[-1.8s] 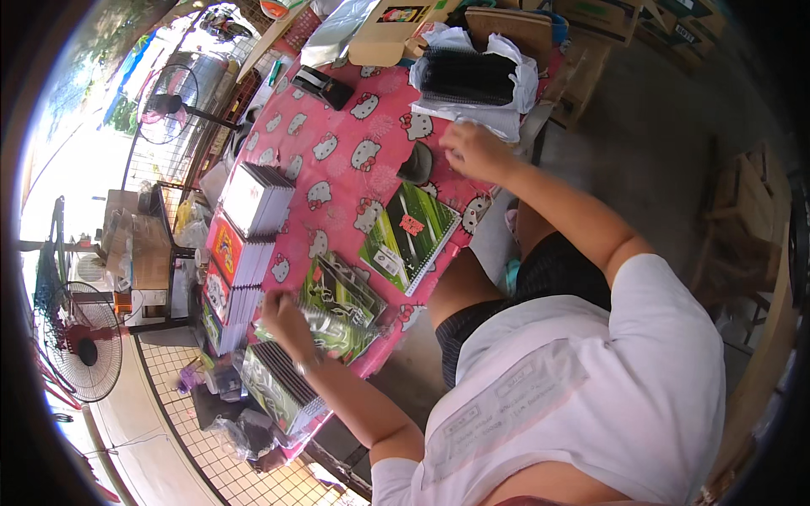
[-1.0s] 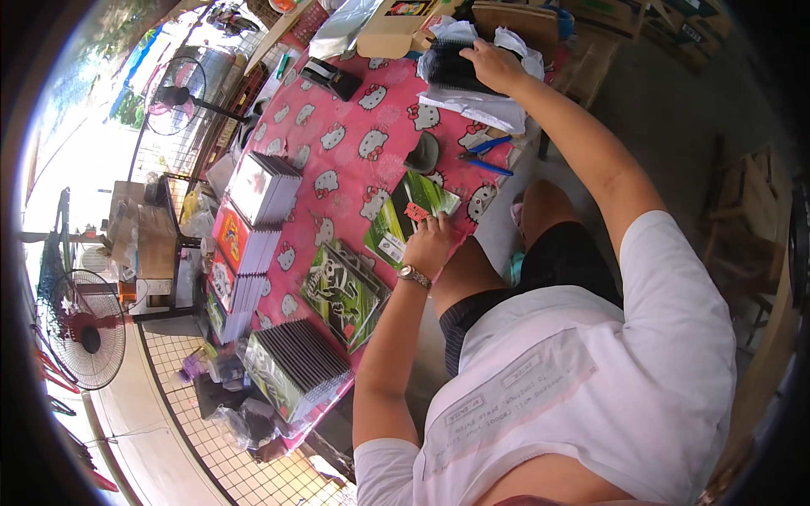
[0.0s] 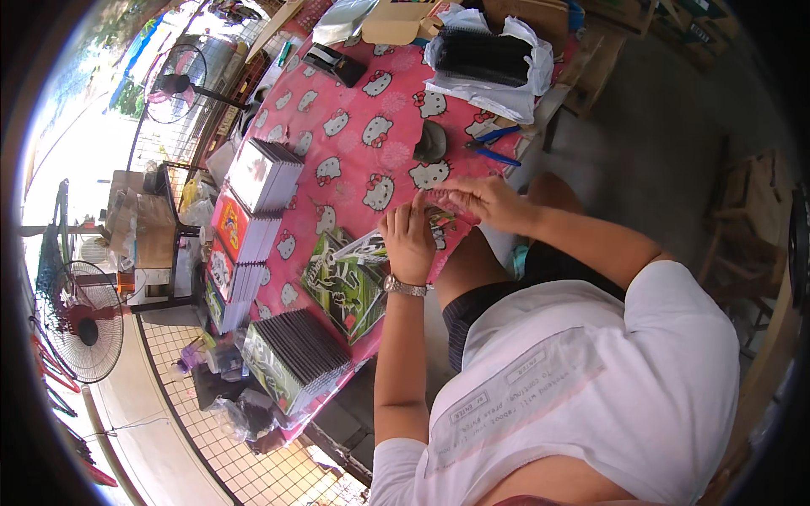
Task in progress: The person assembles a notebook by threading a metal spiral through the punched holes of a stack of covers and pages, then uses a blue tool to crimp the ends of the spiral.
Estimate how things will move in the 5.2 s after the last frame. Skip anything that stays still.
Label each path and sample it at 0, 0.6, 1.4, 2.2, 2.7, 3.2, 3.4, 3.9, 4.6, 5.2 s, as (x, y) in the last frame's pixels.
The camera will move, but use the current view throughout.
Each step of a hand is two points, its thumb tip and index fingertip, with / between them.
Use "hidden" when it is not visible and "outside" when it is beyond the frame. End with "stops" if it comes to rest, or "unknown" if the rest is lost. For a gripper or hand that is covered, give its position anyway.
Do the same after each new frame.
green patterned notebook: (428, 231) (430, 225) (377, 243) (413, 246) (420, 242) (427, 242) (423, 237) (416, 242) (428, 238) (423, 238)
black metal spiral coil: (458, 197) (450, 192) (462, 218) (495, 218) hidden hidden hidden hidden (487, 218) (477, 233)
grey rubber pad: (430, 142) (430, 142) (430, 142) (430, 142) (430, 142) (430, 142) (430, 142) (430, 142) (435, 214) (435, 220)
left hand: (424, 214)/(421, 190) (418, 206)/(407, 179) (421, 217)/(420, 204) (417, 225)/(413, 217) (414, 224)/(408, 213) (411, 220)/(397, 201) (418, 220)/(405, 203) (414, 224)/(411, 215) (429, 236)/(413, 228) (435, 238)/(413, 227)
right hand: (452, 201)/(436, 182) (449, 181)/(428, 181) (437, 213)/(432, 196) (421, 217)/(415, 207) (415, 228)/(427, 213) (422, 219)/(417, 204) (427, 220)/(422, 200) (419, 201)/(412, 191) (446, 211)/(424, 207) (447, 221)/(424, 220)

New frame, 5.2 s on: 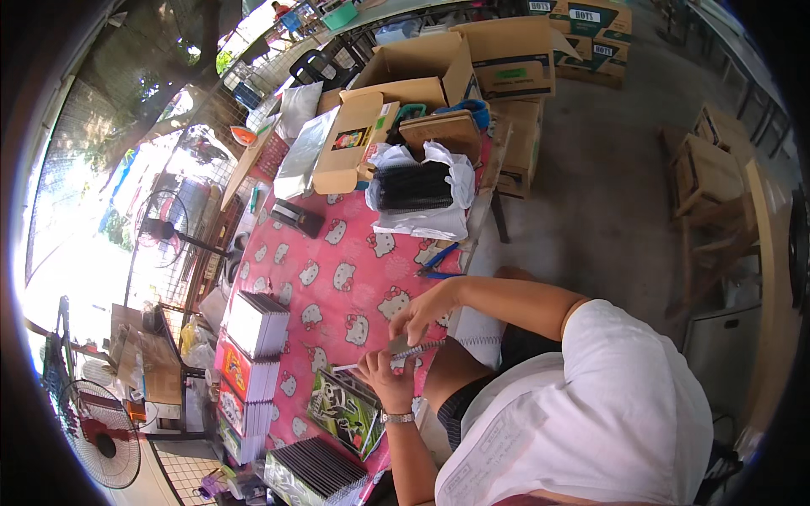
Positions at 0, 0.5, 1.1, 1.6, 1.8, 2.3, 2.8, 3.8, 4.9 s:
green patterned notebook: (395, 361) (394, 360) (389, 359) (394, 356) (393, 355) (398, 354) (411, 344) (390, 358) (393, 362)
black metal spiral coil: (445, 343) (444, 334) (429, 343) (425, 341) (417, 341) (402, 342) (410, 337) (373, 353) (373, 355)
grey rubber pad: (400, 344) (396, 343) (378, 352) (376, 345) (372, 340) (359, 353) (370, 324) (391, 300) (391, 300)
left hand: (411, 356)/(389, 352) (410, 358)/(389, 354) (393, 364)/(375, 356) (393, 360)/(371, 356) (381, 367)/(367, 359) (367, 372)/(356, 366) (376, 366)/(365, 357) (371, 366)/(364, 369) (369, 364)/(363, 368)
right hand: (411, 343)/(395, 345) (407, 346)/(386, 349) (391, 351)/(369, 351) (384, 340)/(365, 348) (381, 348)/(365, 352) (362, 352)/(351, 355) (380, 338)/(369, 332) (383, 349)/(376, 336) (380, 354)/(369, 341)

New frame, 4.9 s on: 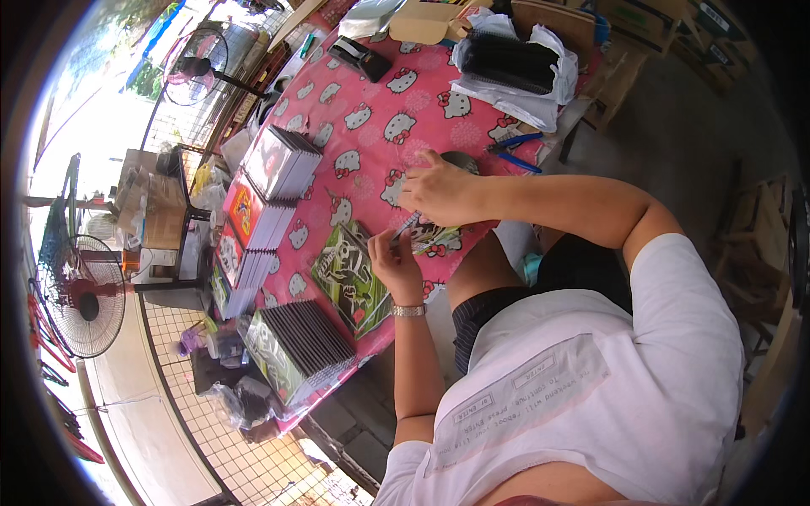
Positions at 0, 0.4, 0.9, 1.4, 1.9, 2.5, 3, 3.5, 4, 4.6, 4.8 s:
green patterned notebook: (432, 235) (431, 236) (433, 237) (453, 234) (449, 244) (449, 242) (437, 217) (412, 211) (418, 200) stops
black metal spiral coil: (413, 221) (412, 222) (415, 222) (460, 221) (470, 241) (459, 237) (413, 210) (389, 203) (395, 203) (389, 199) (392, 205)
grey rubber pad: (461, 163) (461, 163) (461, 163) (459, 177) (417, 233) (403, 236) (439, 141) stops
blue-handled pliers: (511, 151) (511, 151) (511, 151) (511, 151) (511, 151) (511, 151) (511, 151) (498, 166) (420, 259) (409, 259) (411, 261)
left hand: (404, 229)/(396, 233) (404, 230)/(396, 233) (405, 231)/(396, 233) (414, 250)/(400, 242) (417, 256)/(403, 246) (412, 253)/(392, 245) (388, 248)/(382, 245) (383, 248)/(379, 246) (386, 246)/(390, 252) (386, 253)/(381, 249) (390, 256)/(386, 253)
right hand: (421, 222)/(413, 204) (417, 220)/(413, 204) (424, 220)/(418, 211) (468, 185)/(453, 172) (431, 234)/(415, 231) (415, 238)/(401, 237) (445, 161)/(433, 130) (500, 183)/(497, 148) (435, 275)/(415, 244) (426, 274)/(404, 246) (427, 274)/(412, 254)

